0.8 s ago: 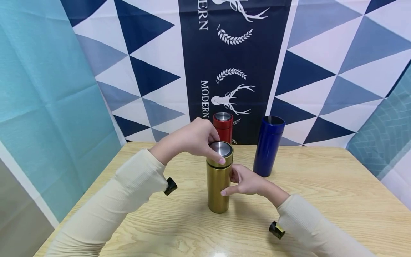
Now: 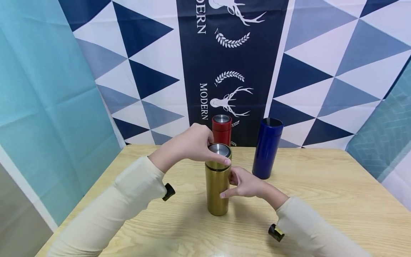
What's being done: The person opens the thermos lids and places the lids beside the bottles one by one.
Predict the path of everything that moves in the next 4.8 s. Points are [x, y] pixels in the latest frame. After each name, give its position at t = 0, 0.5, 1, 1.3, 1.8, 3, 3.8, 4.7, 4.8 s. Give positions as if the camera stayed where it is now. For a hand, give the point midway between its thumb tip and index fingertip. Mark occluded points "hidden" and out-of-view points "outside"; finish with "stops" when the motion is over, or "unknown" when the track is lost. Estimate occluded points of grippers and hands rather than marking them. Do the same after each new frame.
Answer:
gold thermos bottle: [218, 191] [219, 191] [218, 191] [218, 190] [220, 193] [220, 191] [220, 186] [249, 175] [256, 174]
gold thermos lid: [219, 156] [219, 156] [219, 155] [219, 154] [222, 157] [221, 152] [194, 137] [158, 171] [156, 172]
left hand: [226, 160] [227, 156] [226, 155] [227, 154] [230, 159] [228, 152] [201, 137] [166, 172] [164, 174]
right hand: [224, 185] [224, 185] [225, 184] [224, 184] [226, 188] [226, 185] [227, 184] [255, 174] [262, 173]

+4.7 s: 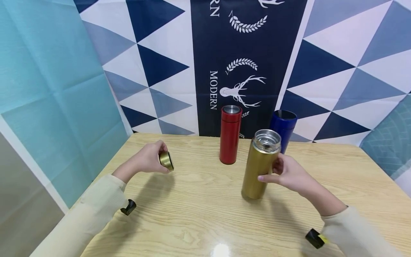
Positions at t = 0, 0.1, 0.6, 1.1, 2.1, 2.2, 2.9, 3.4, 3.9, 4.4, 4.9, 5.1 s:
gold thermos bottle: [260, 168] [267, 167] [307, 166] [325, 171] [328, 169] [328, 169] [322, 166] [322, 169] [328, 169] stops
gold thermos lid: [166, 161] [165, 162] [162, 167] [161, 170] [158, 175] [158, 175] [157, 174] [156, 177] [156, 186] stops
left hand: [174, 162] [172, 164] [169, 169] [168, 172] [165, 177] [165, 177] [165, 177] [166, 177] [176, 157] [202, 139] [220, 125] [226, 119]
right hand: [267, 167] [274, 166] [313, 169] [330, 172] [333, 169] [333, 168] [327, 169] [329, 176] [328, 195] [308, 197] [278, 187] [271, 179]

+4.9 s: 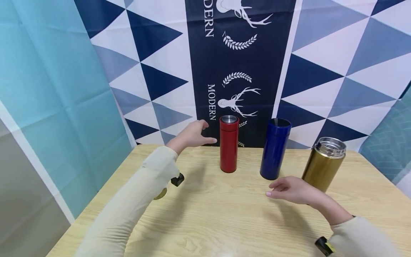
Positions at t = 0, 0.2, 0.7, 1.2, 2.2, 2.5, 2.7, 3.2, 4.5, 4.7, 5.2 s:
red thermos bottle: [229, 149] [229, 149] [229, 149] [229, 149] [229, 163] [229, 170] [230, 174] [227, 181] stops
red thermos lid: [229, 122] [229, 122] [229, 122] [230, 122] [230, 134] [230, 139] [231, 142] [228, 149] stops
left hand: [219, 133] [224, 128] [232, 122] [235, 121] [237, 134] [237, 139] [237, 142] [232, 149] [236, 150] stops
right hand: [276, 191] [269, 183] [256, 165] [251, 161] [244, 159] [240, 160] [237, 162] [232, 168] [230, 171] stops

